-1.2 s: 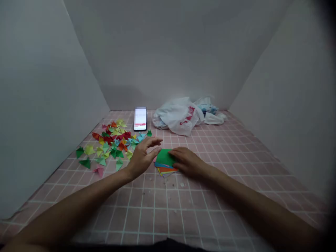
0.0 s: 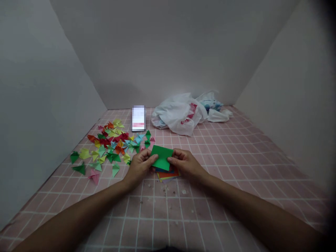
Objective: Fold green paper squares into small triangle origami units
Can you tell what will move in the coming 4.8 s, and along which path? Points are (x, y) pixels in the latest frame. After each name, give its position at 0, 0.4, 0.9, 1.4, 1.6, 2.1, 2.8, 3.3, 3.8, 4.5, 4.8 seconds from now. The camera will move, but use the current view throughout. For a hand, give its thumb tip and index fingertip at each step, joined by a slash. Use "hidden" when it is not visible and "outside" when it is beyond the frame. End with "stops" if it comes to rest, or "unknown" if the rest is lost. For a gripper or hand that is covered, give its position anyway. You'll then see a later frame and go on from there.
left hand: (159, 155)/(155, 160) (158, 156)/(152, 166) (159, 158)/(153, 167) (157, 159)/(160, 156) (155, 160)/(158, 159) (151, 157)/(155, 158) (160, 165)/(158, 163) (158, 162)/(153, 167) stops
right hand: (167, 159)/(169, 160) (169, 155)/(175, 162) (168, 159)/(170, 163) (176, 159)/(166, 154) (176, 158)/(167, 155) (175, 161)/(167, 160) (170, 160)/(173, 166) (170, 163)/(177, 169) (171, 163)/(178, 170) (170, 164)/(177, 169) (168, 164)/(170, 155)

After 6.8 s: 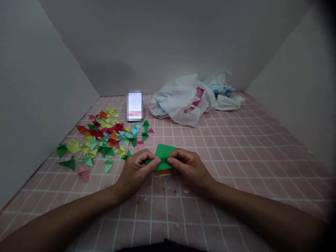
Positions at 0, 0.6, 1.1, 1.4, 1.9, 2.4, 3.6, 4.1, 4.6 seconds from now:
green paper square: (163, 165) (163, 165) (163, 166) (162, 166) (162, 164) (162, 163) (161, 159) (159, 158) (161, 164)
left hand: (159, 159)/(159, 166) (159, 159)/(159, 166) (160, 160)/(157, 167) (159, 159)/(155, 165) (166, 165)/(162, 168) (162, 162)/(155, 171) (161, 158)/(156, 166) (158, 155)/(154, 156) (161, 158)/(156, 164)

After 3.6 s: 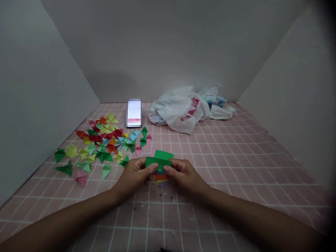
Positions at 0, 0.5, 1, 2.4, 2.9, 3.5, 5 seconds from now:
green paper square: (159, 165) (157, 164) (158, 170) (159, 173) (159, 175) (158, 174) (158, 171)
left hand: (158, 164)/(154, 172) (156, 161)/(152, 162) (159, 164)/(154, 169) (158, 164)/(155, 169) (159, 166)/(156, 171) (160, 166)/(158, 171) (159, 166)/(154, 172)
right hand: (161, 169)/(164, 175) (163, 164)/(171, 173) (164, 161)/(171, 170) (164, 162)/(171, 170) (164, 164)/(170, 173) stops

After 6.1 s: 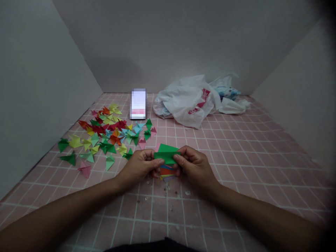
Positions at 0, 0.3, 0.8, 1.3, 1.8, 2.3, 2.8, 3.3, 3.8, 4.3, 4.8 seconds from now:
green paper square: (166, 158) (163, 171) (164, 166) (162, 164) (163, 159) (163, 163) (163, 166) (166, 175) (163, 167) (162, 170) (161, 172)
left hand: (166, 161)/(158, 163) (166, 168)/(160, 170) (167, 163)/(158, 168) (163, 157)/(155, 162) (164, 159)/(156, 161) (165, 158)/(158, 165) (165, 158)/(156, 166) (168, 168)/(160, 175) (165, 162)/(160, 168) (165, 162)/(160, 168) (167, 159)/(161, 168)
right hand: (172, 157)/(176, 161) (168, 165)/(174, 170) (168, 161)/(173, 168) (165, 167)/(172, 171) (176, 149)/(179, 157) (169, 158)/(176, 170) (167, 162)/(174, 168) (170, 161)/(178, 174) (167, 162)/(171, 165) (171, 164)/(170, 161) (172, 167)/(169, 166)

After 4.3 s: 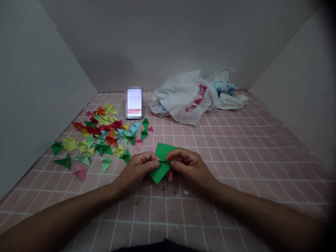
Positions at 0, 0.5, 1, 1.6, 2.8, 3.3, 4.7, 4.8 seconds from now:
left hand: (162, 162)/(157, 168) (164, 159)/(159, 168) (165, 164)/(163, 163) (161, 162)/(157, 161) (165, 160)/(161, 167) (164, 160)/(159, 166) (164, 165)/(159, 173) (164, 164)/(159, 171)
right hand: (168, 164)/(167, 161) (169, 167)/(166, 166) (170, 161)/(172, 159) (169, 165)/(170, 163) (173, 167)/(170, 169) (170, 165)/(169, 162) (162, 166)/(170, 175) (163, 164)/(169, 174)

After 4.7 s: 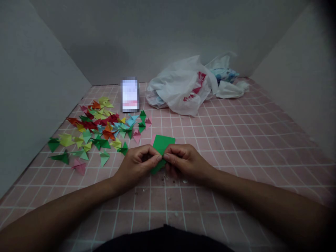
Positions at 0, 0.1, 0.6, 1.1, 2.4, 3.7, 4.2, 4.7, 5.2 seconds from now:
green paper square: (159, 165) (158, 164) (158, 158) (159, 153) (162, 163) (162, 165) (158, 157) (161, 161) (161, 162)
left hand: (161, 156)/(157, 164) (161, 155)/(157, 162) (161, 153)/(155, 159) (153, 143)/(154, 149) (161, 158)/(157, 155) (159, 154)/(157, 151) (156, 150)/(150, 149) (161, 154)/(160, 151) (163, 154)/(158, 163)
right hand: (160, 157)/(168, 165) (161, 155)/(167, 165) (165, 145)/(168, 155) (166, 144)/(172, 151) (165, 159)/(164, 154) (170, 161)/(163, 163) (168, 148)/(165, 149) (161, 156)/(169, 164) (163, 152)/(171, 166)

